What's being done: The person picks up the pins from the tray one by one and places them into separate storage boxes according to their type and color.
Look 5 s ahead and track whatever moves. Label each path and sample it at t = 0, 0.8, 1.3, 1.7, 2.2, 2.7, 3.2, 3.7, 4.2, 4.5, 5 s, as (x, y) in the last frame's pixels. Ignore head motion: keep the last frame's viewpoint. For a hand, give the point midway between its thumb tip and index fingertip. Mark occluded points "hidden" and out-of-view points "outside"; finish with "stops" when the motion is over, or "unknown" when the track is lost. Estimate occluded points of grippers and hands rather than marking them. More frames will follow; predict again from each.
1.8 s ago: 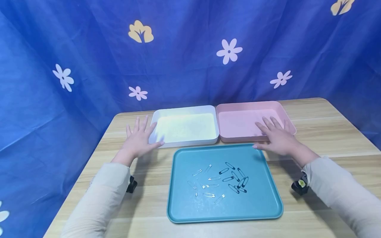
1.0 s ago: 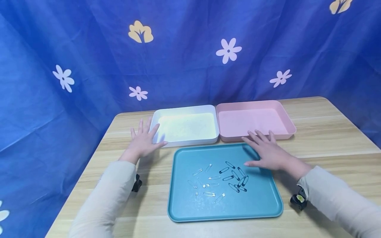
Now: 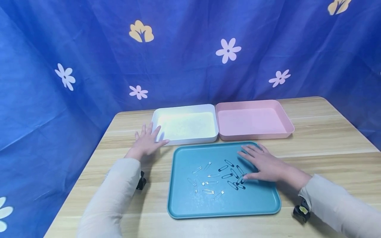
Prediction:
black safety pin: (243, 180) (243, 180) (244, 179) (243, 178) (245, 178) (244, 176) (236, 166) (222, 149) (213, 136) (208, 132) (201, 125)
right hand: (231, 165) (234, 177) (235, 179) (235, 181) (238, 180) (238, 177) (227, 168) (215, 148) (207, 137) (201, 133) (195, 126)

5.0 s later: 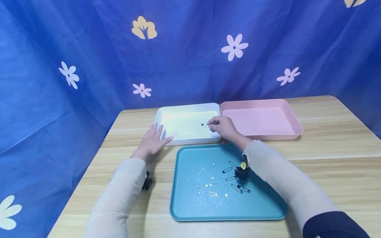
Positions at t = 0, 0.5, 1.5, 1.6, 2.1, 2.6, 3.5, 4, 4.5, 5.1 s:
black safety pin: (205, 125) (200, 125) (196, 130) stops
right hand: (198, 126) (193, 125) (188, 129) (188, 129) (188, 129) (189, 129) (200, 134) (208, 145) (218, 157) (231, 167)

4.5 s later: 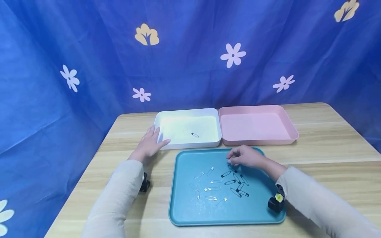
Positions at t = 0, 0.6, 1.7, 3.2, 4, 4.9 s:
black safety pin: (244, 180) (244, 180) (244, 180) (239, 170) (220, 149) (203, 131)
right hand: (218, 160) (231, 170) (238, 181) (231, 174) (213, 152) (194, 133)

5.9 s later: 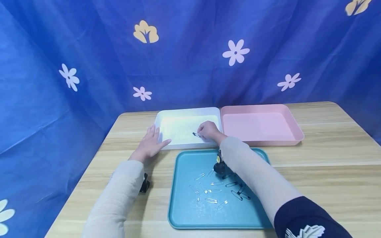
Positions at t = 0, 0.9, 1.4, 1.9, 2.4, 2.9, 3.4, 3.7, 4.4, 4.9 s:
right hand: (189, 135) (188, 132) (189, 132) (192, 133) (196, 139) (206, 148) (216, 158) (220, 163) (225, 171) (225, 171)

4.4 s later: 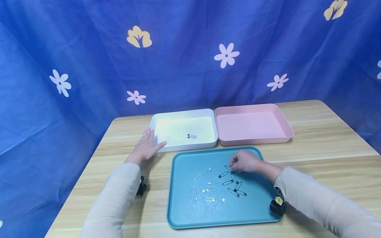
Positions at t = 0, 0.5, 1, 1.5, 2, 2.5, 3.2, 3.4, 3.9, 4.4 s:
black safety pin: (229, 169) (228, 169) (227, 165) (221, 155) (208, 144) (200, 130) (194, 130) stops
right hand: (221, 170) (221, 170) (220, 167) (214, 157) (201, 146) (192, 132) (187, 132) stops

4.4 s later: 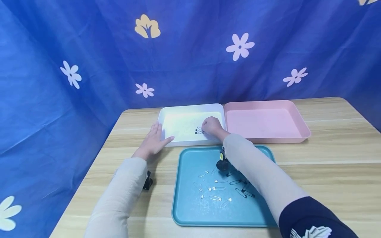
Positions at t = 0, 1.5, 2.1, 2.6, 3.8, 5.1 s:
black safety pin: (231, 173) (231, 173) (231, 173) (231, 173) (220, 160) (202, 128)
right hand: (193, 128) (214, 149) (222, 164) (224, 173) (215, 160) (196, 129)

